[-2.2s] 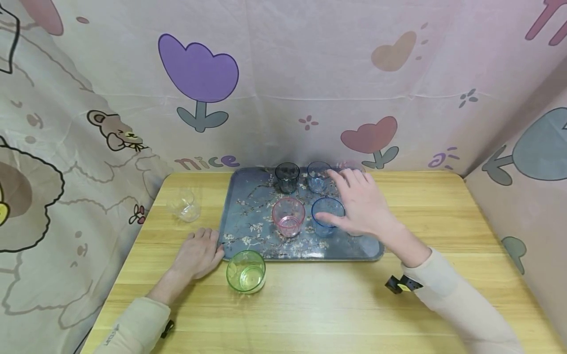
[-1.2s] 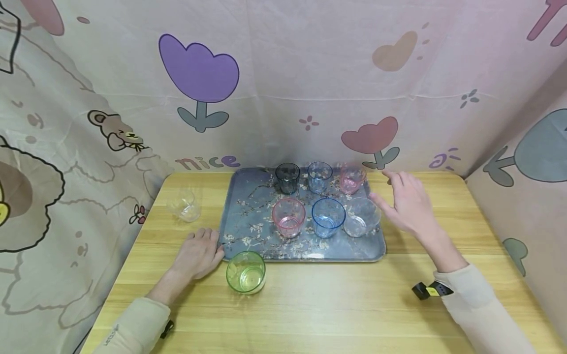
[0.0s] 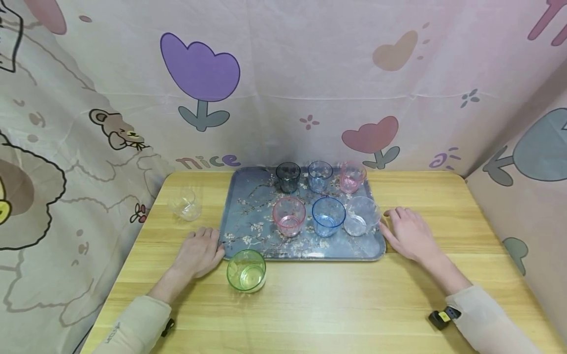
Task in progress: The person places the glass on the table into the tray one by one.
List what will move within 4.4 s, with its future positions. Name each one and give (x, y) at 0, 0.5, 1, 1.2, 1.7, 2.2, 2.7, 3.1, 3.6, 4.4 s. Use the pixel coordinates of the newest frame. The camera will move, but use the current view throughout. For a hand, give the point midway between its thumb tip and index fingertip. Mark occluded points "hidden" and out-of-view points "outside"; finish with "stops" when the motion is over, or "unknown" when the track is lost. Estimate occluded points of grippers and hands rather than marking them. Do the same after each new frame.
left hand: (210, 246) (211, 246) (211, 245) (211, 245) (212, 239) (220, 230) (232, 254) (245, 268) (250, 272) (248, 272)
right hand: (380, 220) (379, 235) stops

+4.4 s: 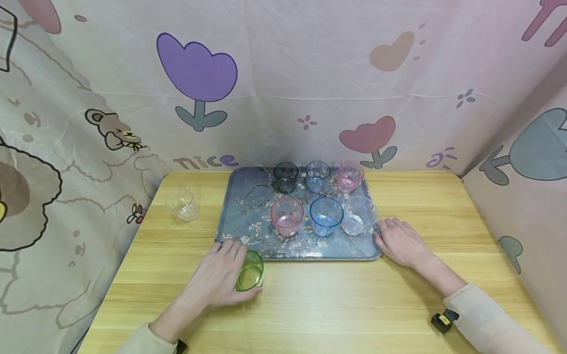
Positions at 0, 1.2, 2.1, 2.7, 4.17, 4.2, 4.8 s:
green translucent glass: (245, 271) (237, 251) (238, 228) (242, 223) stops
left hand: (246, 273) (239, 250) (233, 222) (239, 218) (245, 213) (245, 213) (221, 209)

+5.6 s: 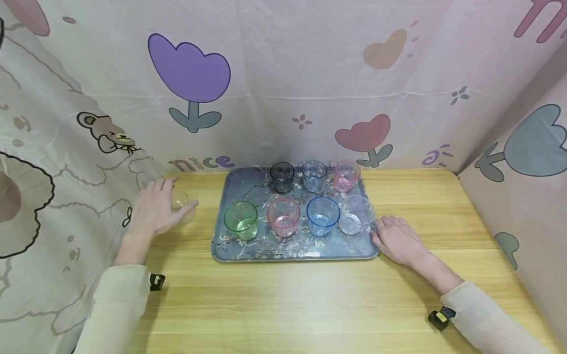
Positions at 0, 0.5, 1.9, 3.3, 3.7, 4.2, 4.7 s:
small clear glass: (179, 206) (179, 206) (180, 206) (219, 191) (231, 188) (240, 184) (245, 182)
left hand: (177, 189) (168, 192) (174, 198) (213, 182) (226, 177) (236, 178) (240, 177)

